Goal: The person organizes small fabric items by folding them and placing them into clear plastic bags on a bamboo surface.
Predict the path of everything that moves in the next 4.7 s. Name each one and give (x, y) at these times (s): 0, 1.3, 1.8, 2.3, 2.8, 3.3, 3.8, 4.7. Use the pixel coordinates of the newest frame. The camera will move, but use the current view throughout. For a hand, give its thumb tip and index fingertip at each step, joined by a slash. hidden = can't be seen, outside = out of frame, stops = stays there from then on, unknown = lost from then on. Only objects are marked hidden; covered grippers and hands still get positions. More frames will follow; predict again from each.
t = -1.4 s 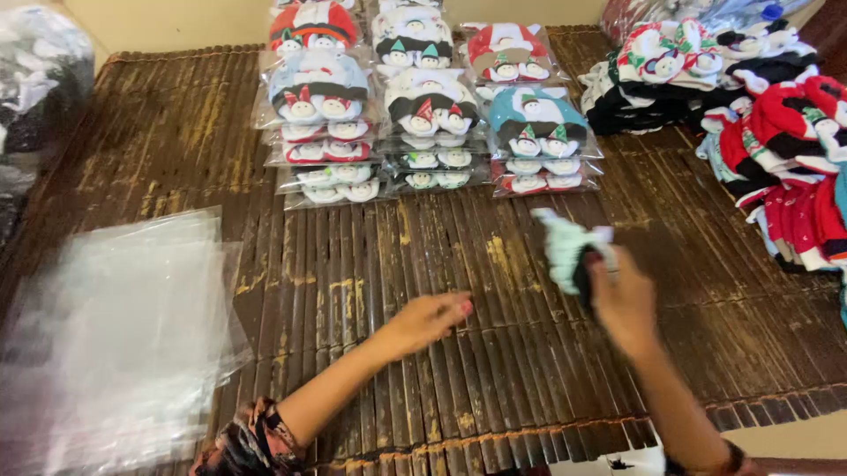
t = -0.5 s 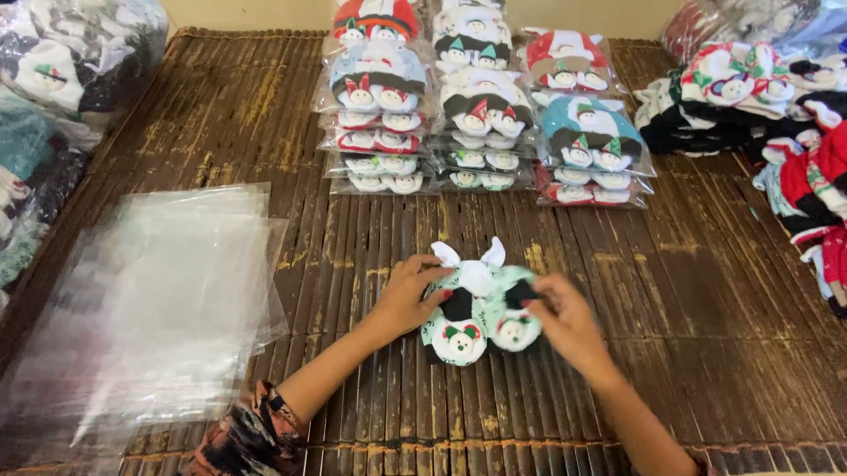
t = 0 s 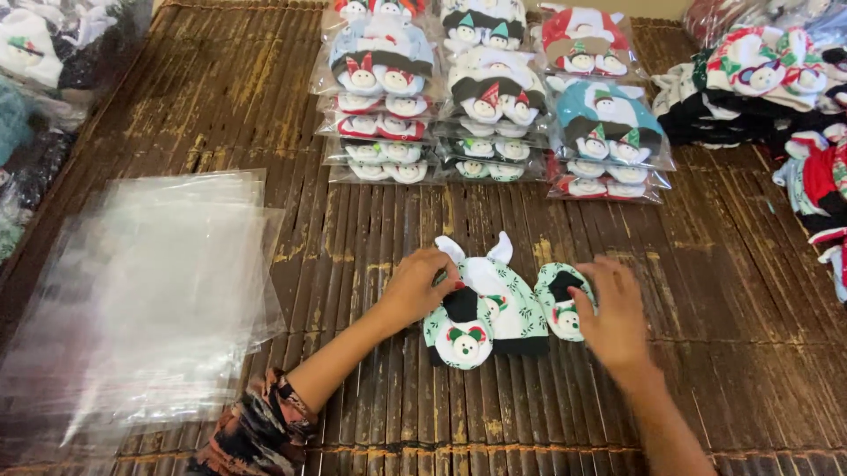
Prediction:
mint green baby hat with white ears: (492, 304) (496, 237) (492, 239) (494, 241) (487, 240) stops
mint green bootie with bear face: (463, 328) (489, 304) (474, 310) stops
left hand: (456, 281)/(454, 282) (473, 283)/(480, 268) (478, 283)/(480, 275) (459, 271)/(458, 240) (438, 272)/(460, 256) (464, 290)/(467, 282) stops
right hand: (572, 290)/(579, 268) (502, 321)/(492, 299) (459, 334)/(468, 306) (497, 312)/(498, 293) (482, 316)/(483, 297) (504, 306)/(497, 296) (482, 304)/(481, 288) (577, 299)/(560, 285)

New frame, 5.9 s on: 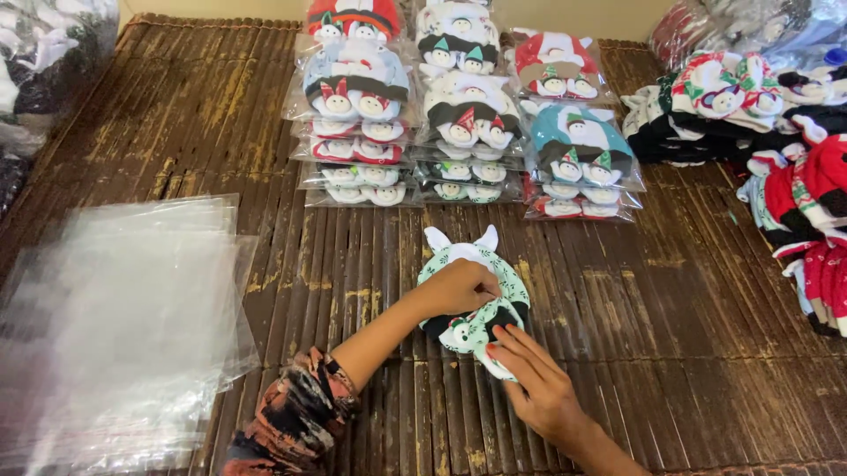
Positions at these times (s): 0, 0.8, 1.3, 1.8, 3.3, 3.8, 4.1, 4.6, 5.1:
left hand: (484, 298)/(493, 297) (484, 319)/(496, 313) (448, 342)/(455, 328) (448, 356)/(451, 350) (429, 328)/(429, 319) (456, 332)/(469, 300) (469, 325)/(493, 298) (470, 325)/(490, 291) (465, 325)/(475, 319)
right hand: (507, 377)/(492, 350) (503, 362)/(506, 314) (495, 336)/(488, 297) (489, 335)/(482, 295) (456, 365)/(454, 353) (493, 343)/(492, 314) (498, 341)/(494, 321) (496, 356)/(494, 335) (523, 324)/(514, 310)

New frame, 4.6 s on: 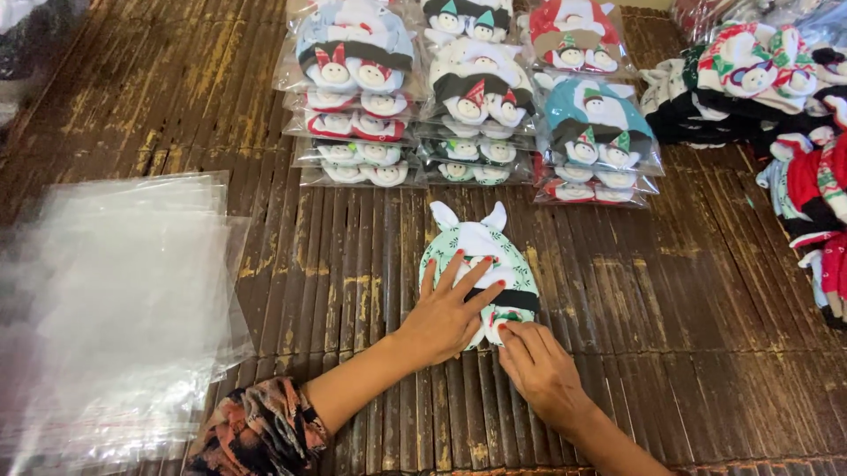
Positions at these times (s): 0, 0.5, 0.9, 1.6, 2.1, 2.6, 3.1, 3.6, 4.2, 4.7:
mint green baby hat with white ears: (478, 264) (478, 264) (477, 263) (481, 267) (481, 270) (488, 269) (488, 269) (476, 270) (620, 352) (523, 354)
mint green bootie with bear face: (474, 336) (474, 336) (474, 336) (474, 336) (474, 336) (474, 336) (474, 336) (463, 339) (631, 440) (537, 435)
mint green bootie with bear face: (506, 323) (514, 331) (514, 331) (514, 331) (514, 331) (514, 331) (514, 331) (511, 333) (668, 427) (571, 410)
clear plastic bag: hidden hidden hidden (119, 312) (139, 309) (417, 294) (452, 260) (439, 257) (453, 259) (454, 261)
left hand: (477, 317)/(498, 283) (473, 319)/(483, 312) (475, 322)/(472, 317) (209, 324)/(196, 292) (183, 299)/(181, 289) (450, 273)/(435, 276) (468, 315)/(457, 316) (436, 269)/(447, 258) (444, 319)/(475, 306) (479, 327)/(499, 316)
right hand: (504, 350)/(503, 330) (534, 319)/(525, 304) (524, 319)/(513, 304) (546, 311)/(543, 299) (539, 320)/(533, 306) (455, 342)/(447, 339) (527, 278)/(505, 301) (489, 277)/(516, 262) (638, 346)/(641, 320) (537, 352)/(549, 338)

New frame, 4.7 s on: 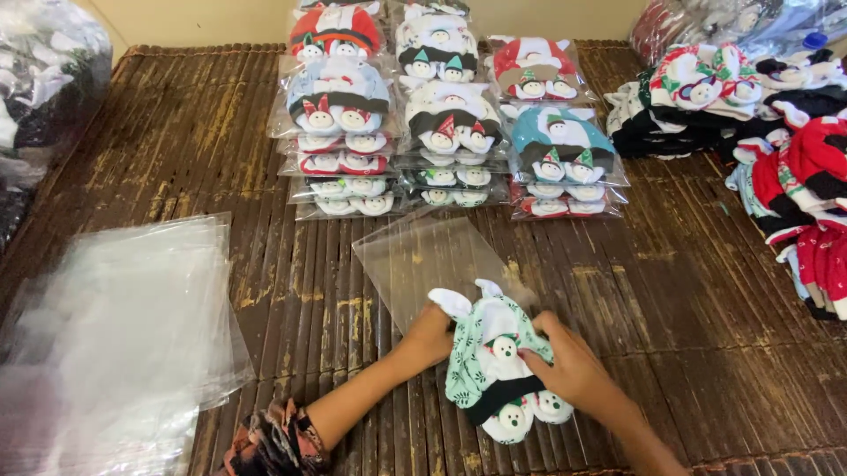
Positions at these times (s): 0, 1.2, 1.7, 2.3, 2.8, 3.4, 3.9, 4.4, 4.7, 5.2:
mint green baby hat with white ears: (498, 350) (508, 344) (502, 340) (494, 342) (481, 339) (480, 316) (474, 311) (469, 290) (465, 287) (472, 303)
mint green bootie with bear face: (508, 420) (506, 420) (507, 417) (506, 411) (497, 408) (494, 389) (499, 383) (473, 356) (458, 351) (472, 374)
mint green bootie with bear face: (551, 403) (560, 378) (553, 383) (546, 389) (526, 377) (525, 363) (523, 356) (504, 339) (492, 336) (505, 358)
clear plastic bag: (437, 275) (415, 275) (401, 275) (406, 280) (438, 287) (446, 283) (445, 289) (452, 279) (455, 288) (466, 303)
left hand: (465, 335)/(483, 324) (474, 338)/(491, 311) (473, 341)/(487, 315) (479, 339)/(475, 293) (493, 355)/(513, 328) (490, 368)/(516, 347) (488, 392)/(521, 349) (443, 355)/(455, 309) (423, 337)/(440, 327) (472, 372)/(486, 334)
right hand: (522, 355)/(532, 341) (465, 358)/(468, 327) (459, 364)/(442, 316) (539, 359)/(557, 345) (537, 338)/(534, 319) (530, 333)/(549, 297) (547, 340)/(528, 302) (535, 333)/(512, 293) (529, 321)/(530, 319) (540, 403)/(537, 397)

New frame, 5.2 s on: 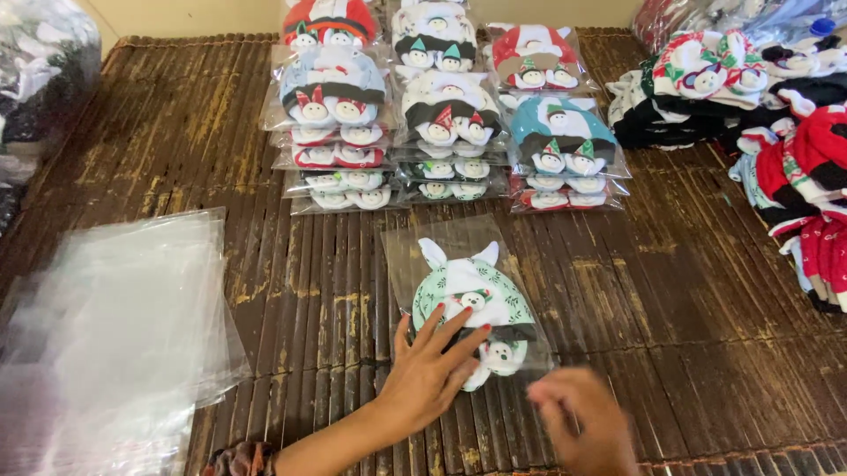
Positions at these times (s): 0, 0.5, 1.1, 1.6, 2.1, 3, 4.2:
mint green baby hat with white ears: (471, 299) (463, 279) (447, 259) (443, 259) (452, 257) (458, 254) (450, 262)
mint green bootie with bear face: (471, 370) hidden hidden (445, 314) (451, 313) (453, 296) (438, 309)
mint green bootie with bear face: (504, 354) (491, 330) (480, 294) (476, 297) (485, 297) (489, 282) (474, 303)
clear plastic bag: (466, 299) (461, 293) (447, 288) (454, 296) (460, 301) (463, 291) (450, 278)
left hand: (472, 369)/(486, 331) (473, 370)/(495, 340) (470, 364)/(492, 338) (457, 396)/(454, 357) (404, 335)/(394, 294) (401, 317)/(402, 315) (399, 309)/(387, 275)
right hand: (540, 400)/(536, 393) (462, 371)/(459, 323) (438, 357)/(443, 299) (538, 386)/(528, 393) (523, 297)/(521, 306) (538, 289)/(532, 298) (499, 296)/(511, 269)

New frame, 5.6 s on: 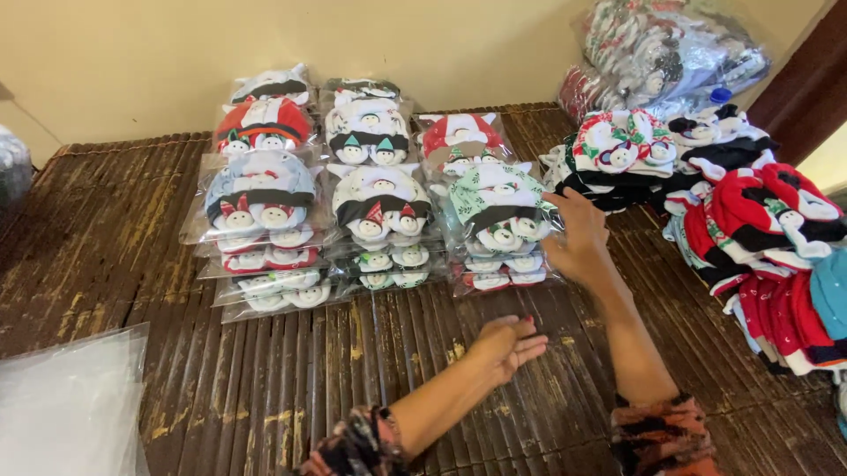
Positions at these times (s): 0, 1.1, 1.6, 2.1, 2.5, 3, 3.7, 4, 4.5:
mint green baby hat with white ears: (498, 196) (473, 159) (465, 119) (466, 114) (422, 105) stops
mint green bootie with bear face: (499, 237) (471, 196) (461, 148) (461, 138) (465, 119) stops
mint green bootie with bear face: (531, 229) hidden hidden hidden (487, 114) stops
clear plastic bag: (500, 209) (474, 169) (467, 126) (467, 121) (426, 112) stops
stack of bagged hat sets: (503, 262) (475, 216) (465, 169) (465, 161) (469, 149) stops
pile of hats with red-green patterned top: (613, 159) (613, 159) (613, 159) (613, 159) (613, 159) (611, 156) (604, 183) (622, 245) (640, 367)
left hand: (526, 320)/(514, 321) (485, 242)/(479, 247) (479, 207)/(474, 209) (481, 201)/(480, 194) (523, 230)/(517, 225) (541, 260)/(535, 234) (564, 223)/(587, 164) (585, 272)/(597, 217) (591, 395)/(602, 331)
right hand: (552, 239)/(543, 193) (487, 221)/(466, 176) (483, 181)/(457, 138) (478, 180)/(468, 132) (554, 209)/(557, 202) (611, 197)/(615, 198) (606, 242)/(611, 239) (622, 313)/(638, 302) (672, 451)/(688, 452)

